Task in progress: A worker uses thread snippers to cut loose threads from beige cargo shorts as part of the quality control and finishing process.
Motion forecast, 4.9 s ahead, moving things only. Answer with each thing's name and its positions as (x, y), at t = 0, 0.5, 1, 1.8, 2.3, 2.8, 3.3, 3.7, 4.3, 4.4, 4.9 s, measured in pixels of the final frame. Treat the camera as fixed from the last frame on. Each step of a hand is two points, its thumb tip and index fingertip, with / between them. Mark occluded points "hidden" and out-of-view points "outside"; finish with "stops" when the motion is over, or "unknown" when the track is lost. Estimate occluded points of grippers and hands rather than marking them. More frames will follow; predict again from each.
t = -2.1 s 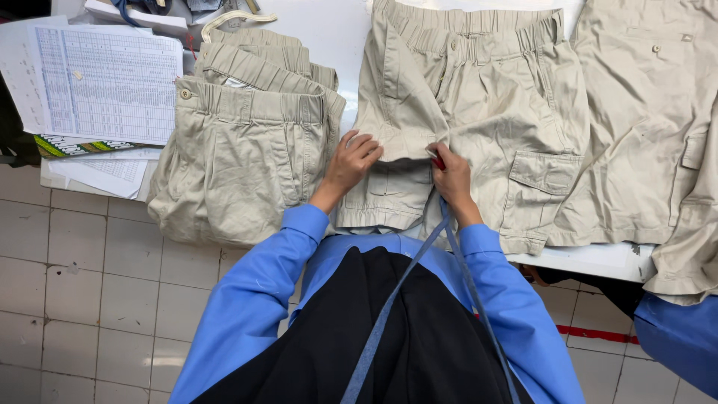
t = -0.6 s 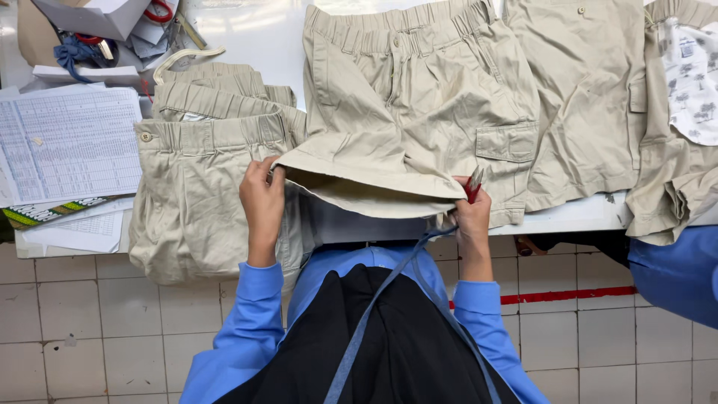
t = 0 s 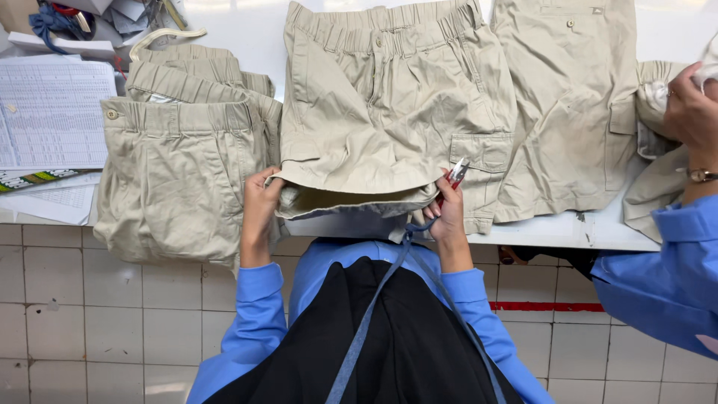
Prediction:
red thread snippers: (455, 175) (440, 154) (432, 166) (507, 154) (409, 131) (457, 112) (442, 116) (436, 149) (406, 182) (406, 182) (414, 177)
beige cargo shorts: (393, 121) (398, 118) (402, 114) (391, 124) (360, 128) (357, 121) (347, 107) (358, 109) (365, 114) (365, 117) (360, 122)
left hand: (285, 181)/(286, 188) (399, 193)/(395, 179) (215, 168)/(225, 175) (410, 208)/(406, 204) (379, 162)/(383, 145) (389, 131)/(392, 130) (380, 177)/(378, 138) (396, 148)/(406, 136) (382, 92)/(386, 91) (390, 86)/(391, 86) (393, 148)/(388, 126)
right hand: (439, 183)/(439, 180) (421, 165)/(420, 158) (417, 178)/(414, 173) (500, 156)/(491, 166) (390, 143)/(397, 150) (421, 124)/(435, 117) (418, 123)/(427, 125) (425, 145)/(426, 138) (402, 191)/(401, 168) (401, 191)/(400, 169) (404, 189)/(405, 181)

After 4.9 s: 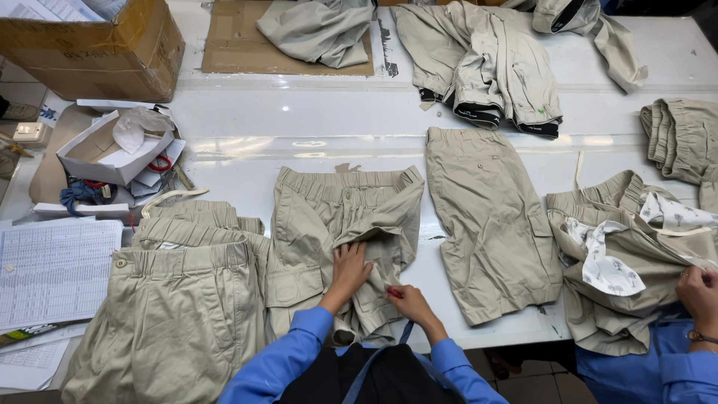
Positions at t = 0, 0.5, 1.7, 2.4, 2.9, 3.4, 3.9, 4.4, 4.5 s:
red thread snippers: (394, 292) (374, 249) (288, 312) (296, 317) (324, 281) (320, 273) (365, 255) stops
beige cargo shorts: (342, 249) (340, 250) (313, 274) (313, 274) (312, 264) (315, 256) (319, 251) stops
left hand: (373, 268)/(366, 251) (362, 277)/(361, 267) (183, 282)/(178, 263) (177, 283)/(172, 265) (303, 311)/(307, 309) (326, 286)/(331, 270) (317, 295)/(315, 277) (304, 280)/(313, 273) (307, 284)/(316, 281)
right hand: (386, 303)/(386, 296) (372, 266)/(371, 238) (285, 330)/(287, 318) (284, 326)/(293, 327) (308, 291)/(315, 291) (303, 285)/(307, 281) (357, 260)/(359, 262) (354, 260)/(355, 262) (359, 257)/(361, 257)

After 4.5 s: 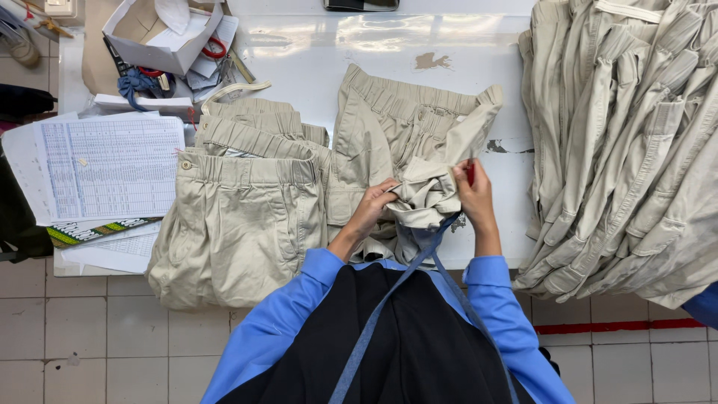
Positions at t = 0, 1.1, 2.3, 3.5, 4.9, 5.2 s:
red thread snippers: (470, 171) (446, 182) hidden (525, 174) (633, 207) (664, 231)
beige cargo shorts: (409, 159) (405, 156) (411, 157) (424, 172) (476, 184) (464, 169)
left hand: (399, 202)/(409, 199) (408, 210)/(415, 192) (408, 212)/(414, 193) (478, 243)/(487, 219) (558, 262)/(536, 205) (455, 242)/(469, 225)
right hand: (456, 174)/(457, 174) (430, 180)/(432, 182) (420, 203)/(422, 191) (502, 179)/(503, 177) (600, 198)/(606, 204) (621, 218)/(640, 227)

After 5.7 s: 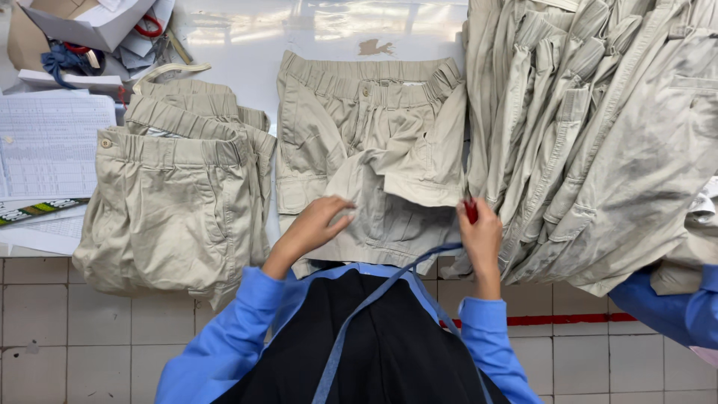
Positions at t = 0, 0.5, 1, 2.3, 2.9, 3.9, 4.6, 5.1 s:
red thread snippers: (470, 209) (431, 232) (367, 233) (378, 215) (388, 205) (453, 206) (467, 178) (478, 154)
beige cargo shorts: (370, 157) (368, 162) (358, 157) (350, 164) (353, 161) (365, 143) (363, 144) (326, 164)
left hand: (352, 224)/(357, 214) (370, 255)/(378, 229) (352, 237)/(348, 232) (359, 221)/(351, 214) (359, 228)/(350, 200) (371, 222)/(372, 225) (308, 64)/(293, 65) (215, 135)/(201, 132)
right hand: (460, 214)/(467, 214) (430, 243)/(427, 232) (361, 243)/(361, 234) (361, 224)/(366, 230) (370, 209)/(371, 209) (446, 218)/(447, 209) (432, 98)/(430, 84) (478, 151)/(482, 145)

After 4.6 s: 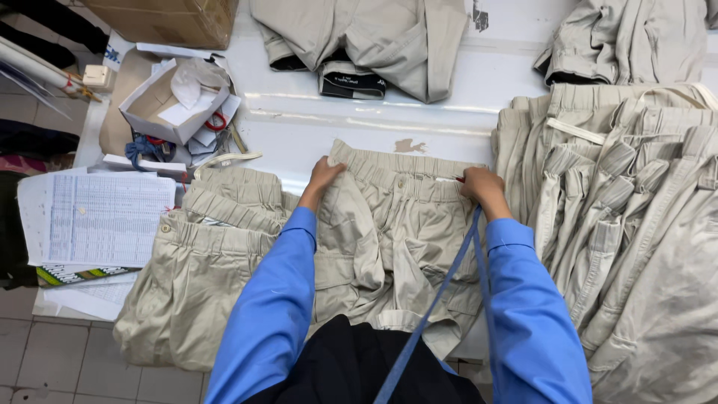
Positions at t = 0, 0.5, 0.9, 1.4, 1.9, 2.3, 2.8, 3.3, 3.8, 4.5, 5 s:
red thread snippers: (499, 283) (512, 266) (494, 297) (465, 350) outside (343, 234) (468, 402) (479, 374) (473, 384) (338, 334) (329, 317)
beige cargo shorts: (398, 241) (366, 256) (313, 300) (390, 334) outside (198, 274) (221, 232) (193, 265) stops
beige cargo shorts: (668, 264) (668, 264) (668, 264) (668, 264) (668, 264) (668, 264) (668, 264) (681, 272) (673, 279) (280, 313) (281, 301)
left hand: (352, 161)/(337, 157) (264, 225)/(253, 223) (306, 284)/(296, 272) (356, 348)/(350, 327) outside (149, 290)/(109, 293) (240, 250)/(210, 244) (654, 231)/(637, 212) (676, 273)/(648, 271) outside outside
right hand: (464, 195)/(463, 180) (512, 262)/(516, 259) outside (434, 378)/(438, 356) outside (333, 263)/(338, 246) (455, 400)/outside (470, 384)/(472, 385) (463, 395)/(471, 398) (313, 349)/(307, 319) (306, 332)/(308, 307)

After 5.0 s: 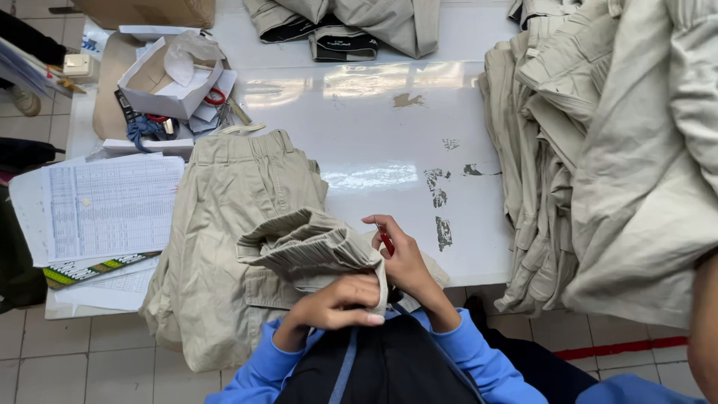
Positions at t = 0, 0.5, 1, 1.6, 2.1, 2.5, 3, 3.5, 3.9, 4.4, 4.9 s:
red thread snippers: (385, 239) (472, 210) (476, 221) (478, 230) (476, 198) (452, 159) (452, 151) (429, 158) (448, 160) (477, 149) (491, 147)
beige cargo shorts: (320, 256) (356, 226) (445, 247) (385, 215) (383, 206) (387, 207) (383, 209) (378, 205) (379, 201) (391, 201) (396, 188)
left hand: (383, 324)/(356, 317) (272, 250)/(273, 263) (206, 199)/(207, 215) (338, 241)/(324, 214) (297, 165)/(289, 156) (313, 143)/(307, 136) (367, 137)/(361, 123) (399, 160)/(394, 159) (388, 159)/(387, 155) (297, 133)/(291, 131) (326, 125)/(324, 113)
right hand: (366, 256)/(363, 235) (465, 205)/(463, 207) (688, 216)/(684, 220) (477, 237)/(480, 222) (473, 205)/(473, 198) (450, 162)/(448, 158) (447, 154)/(451, 152) (418, 164)/(424, 162) (436, 167)/(439, 167) (476, 158)/(475, 155) (483, 155)/(487, 155)

